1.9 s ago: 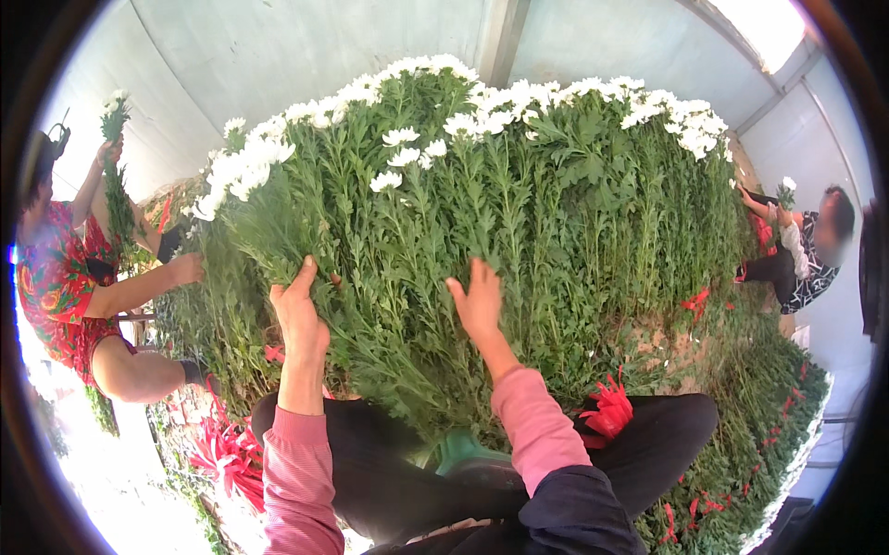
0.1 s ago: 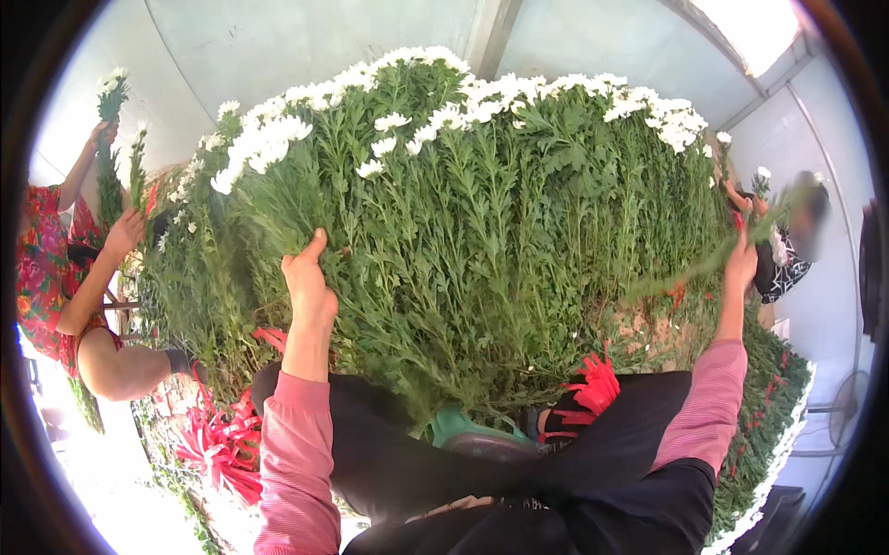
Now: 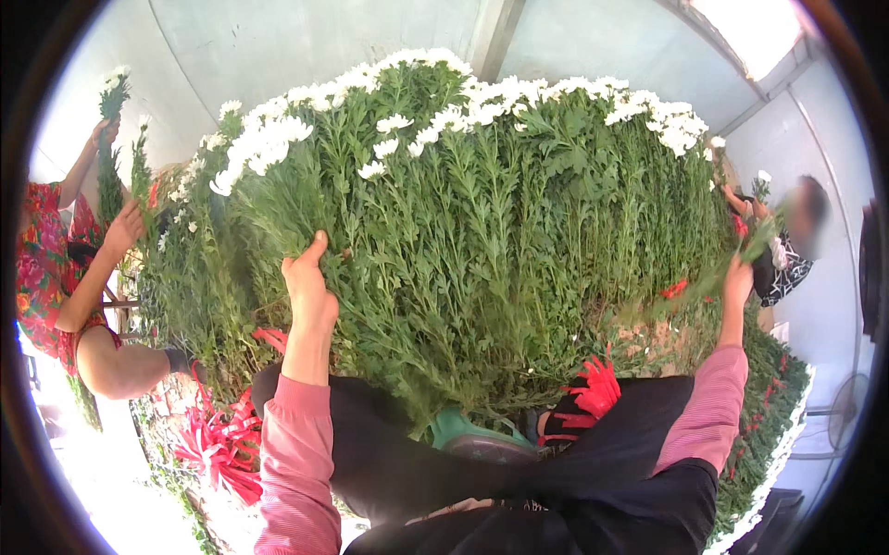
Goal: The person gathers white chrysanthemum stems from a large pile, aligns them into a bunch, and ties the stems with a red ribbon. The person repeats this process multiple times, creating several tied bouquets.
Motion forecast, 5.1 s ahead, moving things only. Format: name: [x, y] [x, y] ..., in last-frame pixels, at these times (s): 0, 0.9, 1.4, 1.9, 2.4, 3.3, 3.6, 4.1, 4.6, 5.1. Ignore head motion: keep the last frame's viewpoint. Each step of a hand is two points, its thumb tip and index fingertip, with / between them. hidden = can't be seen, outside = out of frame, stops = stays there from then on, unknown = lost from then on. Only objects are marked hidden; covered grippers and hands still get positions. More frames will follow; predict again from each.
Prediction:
bunch of white chrysanthemums: [289, 208] [335, 208] [330, 207] [340, 210] [328, 211] [326, 208] [323, 212] [343, 206] [313, 219] [317, 221]
white chrysanthemum stem: hidden [478, 202] [454, 203] [418, 216] [405, 226] hidden hidden hidden hidden hidden
white chrysanthemum stem: hidden hidden hidden hidden hidden [468, 209] [455, 208] [398, 235] hidden hidden
left hand: [317, 232]/[307, 234] [361, 228]/[352, 234] [360, 228]/[346, 234] [364, 227]/[353, 232] [358, 227]/[351, 229] [356, 228]/[359, 229] [354, 231]/[358, 233] [359, 223]/[367, 224] [341, 236]/[324, 245] [336, 240]/[327, 238]
right hand: [725, 250]/[727, 260] [483, 237]/[487, 230] [468, 228]/[471, 224] [445, 260]/[445, 260] [432, 277]/[435, 265] [474, 242]/[481, 236] [460, 260]/[469, 250] [417, 305]/[420, 292] [487, 214]/[500, 206] [556, 171]/[568, 166]

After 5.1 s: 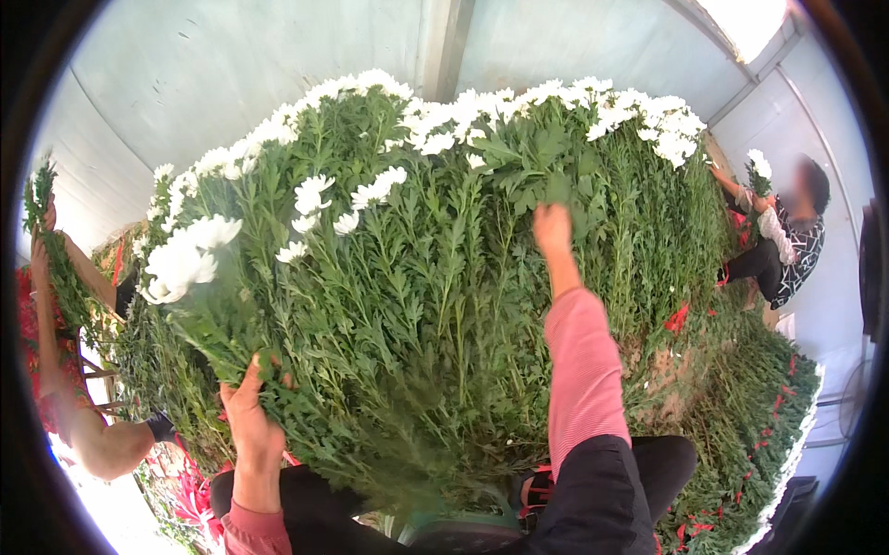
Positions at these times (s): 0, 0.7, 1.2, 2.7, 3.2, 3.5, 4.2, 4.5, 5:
bunch of white chrysanthemums: [233, 336] [241, 331] [235, 320] [234, 312] [218, 325] [206, 335] [392, 259] [394, 261] [342, 273]
broad-leaved chrysanthemum stem: [550, 178] [558, 174] [661, 206] [624, 324] [562, 383] [532, 375] [58, 288] [139, 452] [116, 411]
left hand: [254, 359]/[250, 351] [263, 355]/[258, 349] [266, 355]/[257, 344] [264, 344]/[257, 327] [253, 355]/[252, 342] [242, 363]/[240, 355] [386, 309]/[358, 301] [445, 320]/[406, 292] [391, 314]/[357, 294]
right hand: [537, 204]/[552, 195] [586, 203]/[590, 181] [665, 212]/[659, 215] [601, 316]/[586, 298] [555, 344]/[549, 320] [547, 333]/[544, 307] [96, 277]/[127, 240] [195, 387]/[207, 351] [183, 392]/[193, 363]

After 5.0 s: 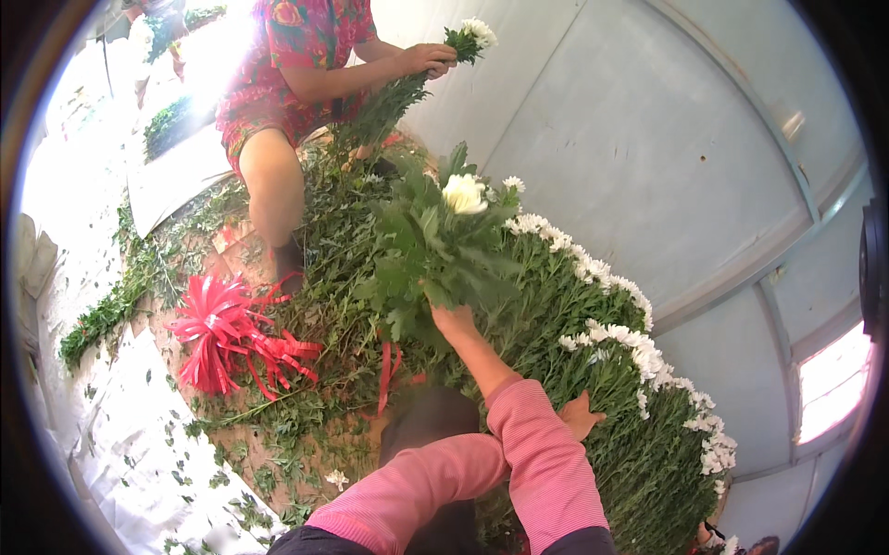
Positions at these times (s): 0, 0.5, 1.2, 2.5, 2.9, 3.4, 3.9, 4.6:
bunch of white chrysanthemums: [597, 382] [594, 380] [595, 375] [564, 375] [600, 359] [613, 379] [597, 411] [584, 420]
broad-leaved chrysanthemum stem: [438, 257] [417, 254] [429, 252] [696, 279] [775, 448] [598, 444] [597, 449] [558, 463]
left hand: [606, 416]/[581, 393] [603, 409]/[577, 387] [601, 408]/[579, 390] [583, 371]/[573, 368] [602, 384]/[598, 379] [607, 410]/[602, 401] [604, 453]/[611, 431] [562, 445]/[569, 432]
right hand: [419, 299]/[439, 296] [391, 283]/[398, 283] [412, 263]/[411, 268] [686, 279]/[674, 255] [731, 455]/[720, 459] [557, 487]/[571, 462] [551, 471]/[558, 461] [573, 449]/[590, 429]

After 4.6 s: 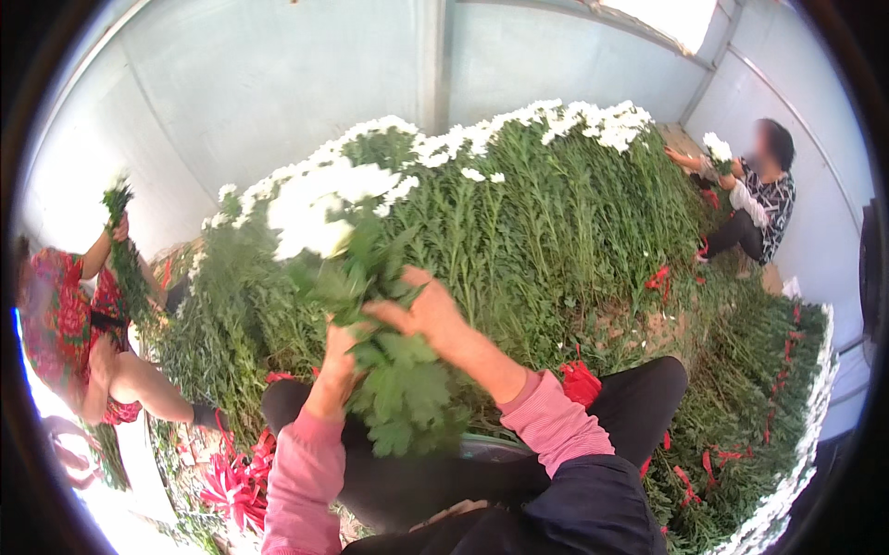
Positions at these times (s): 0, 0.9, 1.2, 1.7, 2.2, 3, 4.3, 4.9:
bunch of white chrysanthemums: [354, 284] [313, 271] [297, 281] [298, 290] [305, 273] [323, 270] [300, 270] [270, 295]
broad-leaved chrysanthemum stem: [386, 333] [343, 301] [332, 314] [329, 321] [342, 304] [356, 295] [338, 293] [307, 324]
white chrysanthemum stem: hidden hidden hidden hidden hidden hidden [399, 210] [448, 186]
left hand: [362, 322]/[367, 301] [307, 285]/[310, 277] [292, 304]/[295, 297] [286, 304]/[295, 296] [306, 287]/[312, 278] [320, 277]/[320, 275] [313, 265]/[318, 262] [276, 308]/[281, 293]
right hand: [369, 316]/[376, 280] [486, 266]/[494, 246] [452, 267]/[460, 243] [484, 269]/[483, 255] [454, 266]/[462, 243] [424, 258]/[433, 233] [402, 257]/[418, 209] [438, 217]/[459, 185]

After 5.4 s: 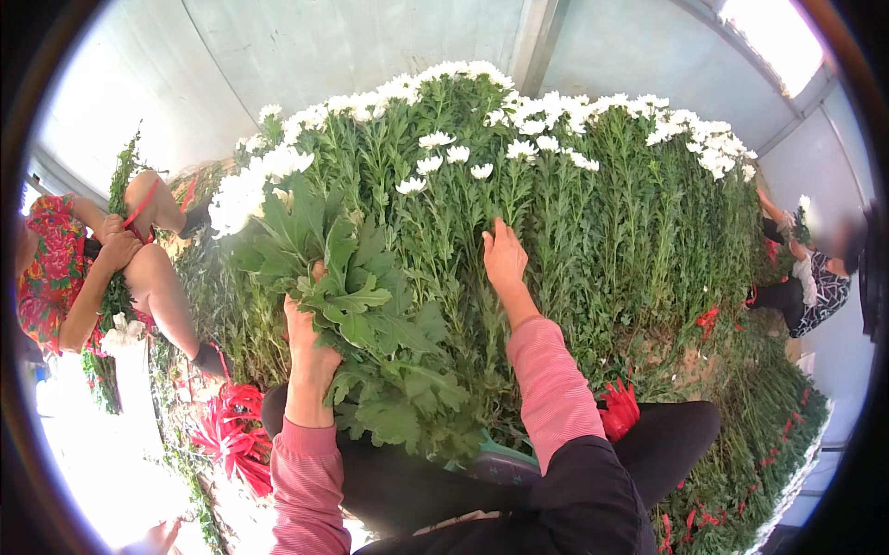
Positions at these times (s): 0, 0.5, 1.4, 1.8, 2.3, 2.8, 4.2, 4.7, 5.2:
bunch of white chrysanthemums: [313, 271] [324, 267] [392, 260] [399, 275] [281, 289] [303, 278] [423, 215] [425, 230] [410, 247]
broad-leaved chrysanthemum stem: [350, 302] [361, 303] [429, 304] [428, 328] [314, 349] [335, 335] hidden hidden hidden
left hand: [316, 273]/[315, 259] [323, 274]/[324, 258] [409, 267]/[406, 256] [422, 282]/[417, 271] [275, 301]/[298, 271] [285, 290]/[320, 271] [433, 231]/[426, 223] [430, 242]/[427, 237] [400, 238]/[418, 233]
right hand: [485, 234]/[498, 222] [483, 244]/[491, 240] [460, 278]/[460, 262] [438, 316]/[433, 298] [486, 354]/[482, 344] [449, 282]/[465, 272] [459, 297]/[467, 284] [441, 299]/[449, 282] [450, 294]/[456, 280]

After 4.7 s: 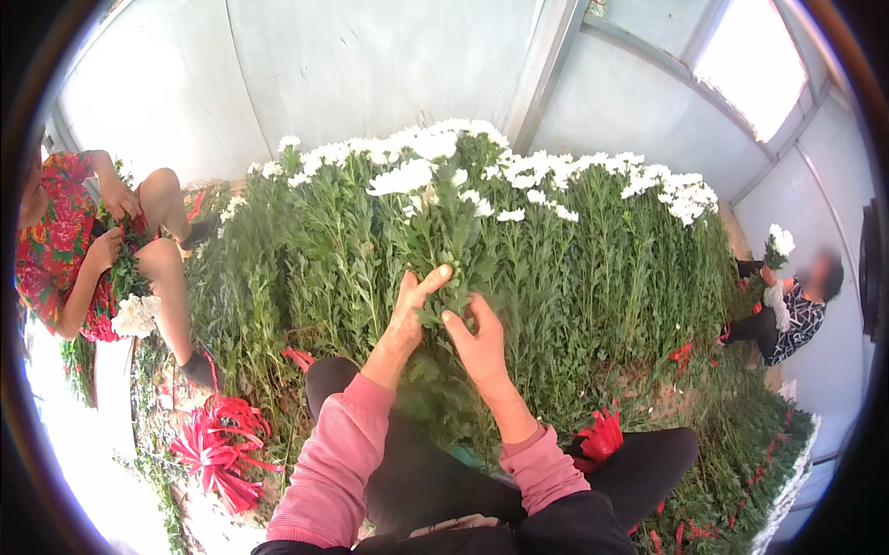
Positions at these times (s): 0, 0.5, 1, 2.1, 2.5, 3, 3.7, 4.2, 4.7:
bunch of white chrysanthemums: [438, 257] [424, 270] [431, 266] [359, 291] [380, 277] [414, 274] [302, 257] [396, 116] [524, 417]
white chrysanthemum stem: hidden hidden hidden [483, 273] [483, 242] [447, 275] hidden hidden hidden
left hand: [443, 265]/[436, 265] [414, 263]/[427, 262] [415, 269]/[429, 268] [367, 301]/[375, 295] [395, 304]/[391, 286] [441, 302]/[430, 275] [298, 298]/[323, 268] [357, 337]/[372, 87] [489, 445]/[508, 417]
right hand: [449, 314]/[454, 302] [457, 308]/[462, 299] [460, 303]/[461, 277] [468, 284]/[481, 269] [488, 292]/[492, 267] [456, 358]/[452, 325] [460, 389]/[466, 346] [487, 392]/[510, 306] [514, 451]/[503, 418]

